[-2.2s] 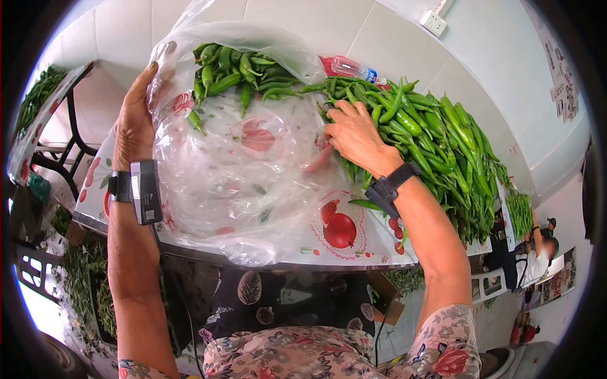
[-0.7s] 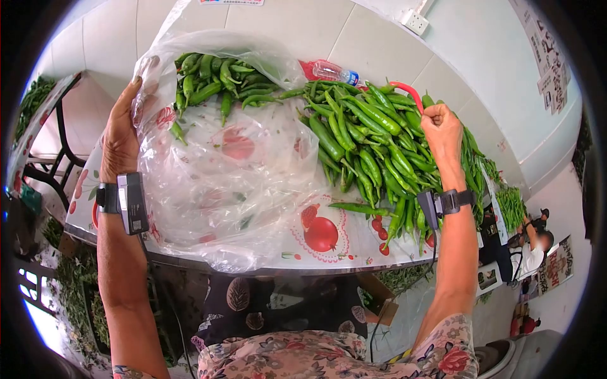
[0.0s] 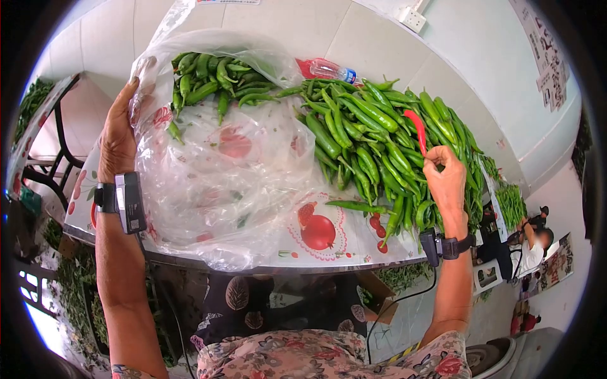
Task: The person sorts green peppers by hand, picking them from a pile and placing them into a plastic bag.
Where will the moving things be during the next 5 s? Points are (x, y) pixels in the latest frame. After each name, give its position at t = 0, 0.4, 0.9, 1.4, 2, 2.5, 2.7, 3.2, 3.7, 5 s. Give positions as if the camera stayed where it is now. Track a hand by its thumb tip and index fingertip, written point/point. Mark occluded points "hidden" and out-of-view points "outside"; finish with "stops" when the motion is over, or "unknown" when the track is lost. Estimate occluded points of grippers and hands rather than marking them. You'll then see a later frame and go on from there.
long green pepper: (356, 206) (356, 206) (356, 206) (368, 208) (453, 137) (431, 109) (431, 108) (433, 115) stops
left hand: (133, 79)/(149, 71) (132, 81)/(149, 78) (135, 83)/(153, 76) (138, 84)/(158, 76) (137, 83)/(155, 75) (141, 81)/(161, 73) (138, 83)/(157, 75) (139, 96)/(141, 78) (143, 102)/(138, 79) (140, 102)/(136, 80)
right hand: (429, 162)/(430, 156) (420, 156)/(420, 151) (388, 203)/(390, 192) (394, 214)/(396, 203) (458, 156)/(464, 156) (437, 123)/(439, 126) (437, 124)/(439, 125) (460, 169)/(459, 166) (410, 231)/(411, 228) (387, 236)/(398, 225)

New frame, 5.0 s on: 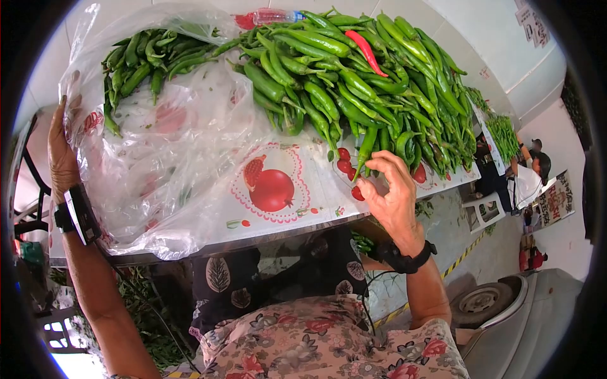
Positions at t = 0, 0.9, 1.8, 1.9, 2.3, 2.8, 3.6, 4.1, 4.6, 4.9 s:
clear plastic bag of peppers: (161, 127) (162, 127) (162, 126) (161, 126) (161, 126) (162, 127) (158, 152) (156, 152) (147, 140) (147, 142)
left hand: (75, 116)/(69, 97) (76, 116)/(70, 95) (82, 116)/(71, 95) (84, 118)/(71, 95) (83, 119)/(71, 96) (80, 118)/(69, 96) (77, 92)/(85, 74) (75, 90)/(88, 77) (70, 93)/(81, 85) (71, 93)/(86, 83)
right hand: (362, 180)/(372, 165) (356, 178)/(369, 165) (358, 173)/(358, 160) (348, 174)/(348, 161) (344, 172)/(339, 161) (344, 181)/(344, 174) (345, 176)/(346, 171) stops

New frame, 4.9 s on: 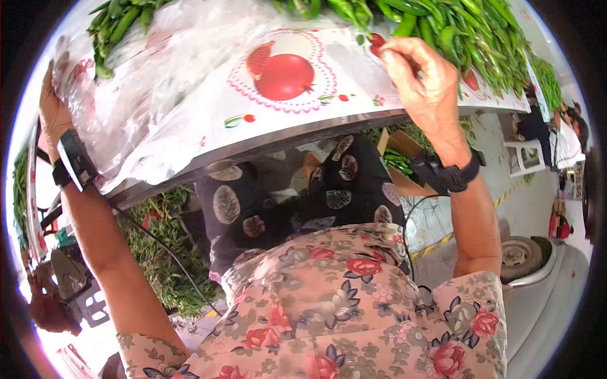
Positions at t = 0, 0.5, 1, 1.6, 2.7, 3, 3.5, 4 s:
clear plastic bag of peppers: (147, 76) (150, 79) (149, 79) (149, 79) (107, 67) (126, 54) hidden hidden
right hand: (384, 55)/(385, 50) (386, 54)/(386, 49) (385, 54)/(385, 49) (386, 55)/(385, 48) (399, 59)/(394, 61) (409, 75)/(408, 79) (400, 74)/(400, 77) unknown

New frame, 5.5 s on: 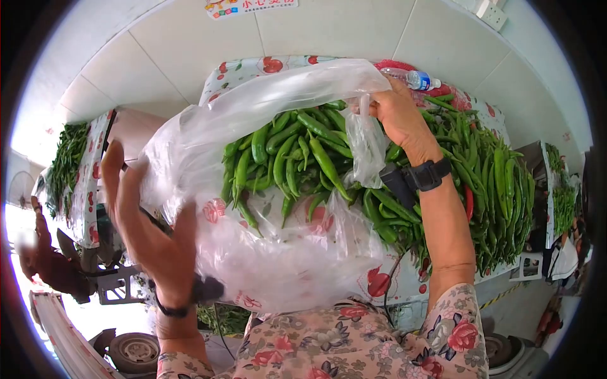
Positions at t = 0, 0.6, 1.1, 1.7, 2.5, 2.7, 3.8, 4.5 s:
clear plastic bag of peppers: (270, 185) (290, 184) (263, 162) (275, 186) (281, 185) (297, 174) (278, 177) (281, 172)
light green pepper: (327, 166) (327, 166) (327, 166) (327, 166) (304, 155) (310, 140) (292, 246) (353, 214)
left hand: (184, 194)/(141, 152) (213, 155)/(214, 142) (147, 75)/(156, 55) (173, 160)/(182, 151) (214, 184)/(209, 159) (229, 156)/(228, 132) (221, 180)/(197, 154) (199, 182)/(203, 173)
right hand: (362, 84)/(352, 78) (354, 101)/(354, 80) (322, 79)/(323, 74) (389, 76)/(389, 60) (302, 183)/(314, 147) (301, 165)/(319, 134) (305, 261)/(296, 241) (348, 233)/(353, 208)

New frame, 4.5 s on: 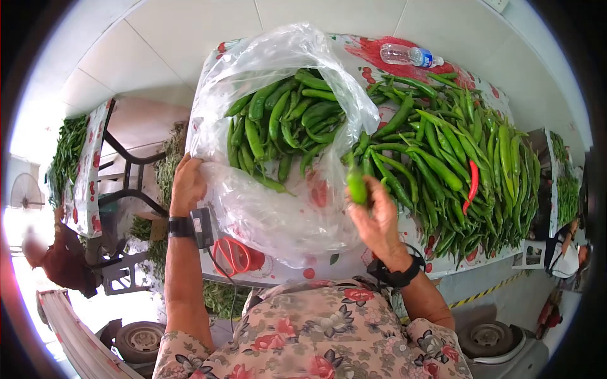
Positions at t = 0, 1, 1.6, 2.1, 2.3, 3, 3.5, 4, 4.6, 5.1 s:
clear plastic bag of peppers: (283, 147) (284, 145) (293, 151) (300, 144) (305, 143) (292, 122) (275, 162) (269, 163) stops
left hand: (198, 159)/(202, 150) (236, 109)/(213, 77) (230, 125)/(244, 104) (238, 111)/(246, 89) (268, 120)/(270, 95) (204, 3)/(245, 8) (177, 105)/(192, 101) (200, 153)/(172, 124) (236, 156)/(231, 135) (274, 153)/(262, 128)
right hand: (352, 204)/(356, 178) (313, 132)/(312, 103) (308, 106)/(322, 78) (308, 98)/(321, 86) (313, 106)/(314, 89) (319, 129)/(325, 100) (345, 136)/(346, 119) (342, 147)/(341, 131) (340, 154)/(346, 133) (313, 166)/(334, 131)

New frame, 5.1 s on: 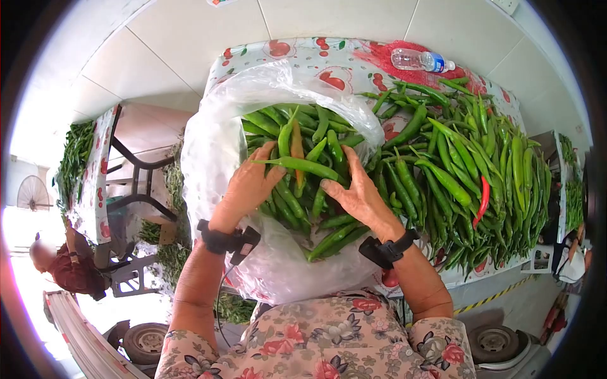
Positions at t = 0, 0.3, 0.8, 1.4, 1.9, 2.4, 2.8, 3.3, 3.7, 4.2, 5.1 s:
bunch of green peppers with an orange one: (302, 171) (309, 166) (319, 187) (358, 202) (399, 198) (425, 200) (435, 200) (440, 199) (432, 192) (420, 184) (414, 165)
left hand: (283, 169)/(270, 142) (297, 175)/(282, 142) (306, 206)/(295, 165) (334, 245)/(351, 200) (369, 240)/(396, 201) (397, 249)/(424, 201) (403, 248)/(437, 206) (406, 226)/(440, 193) (405, 211)/(430, 173) (394, 188)/(404, 150) (390, 177)/(400, 144)
right hand: (324, 183)/(346, 145) (319, 187)/(343, 149) (328, 199)/(341, 160) (362, 224)/(365, 189) (398, 222)/(402, 196) (418, 221)/(424, 201) (426, 228)/(436, 202) (442, 217)/(447, 193) (436, 209)/(444, 183) (422, 191)/(428, 170) (403, 191)/(414, 155)

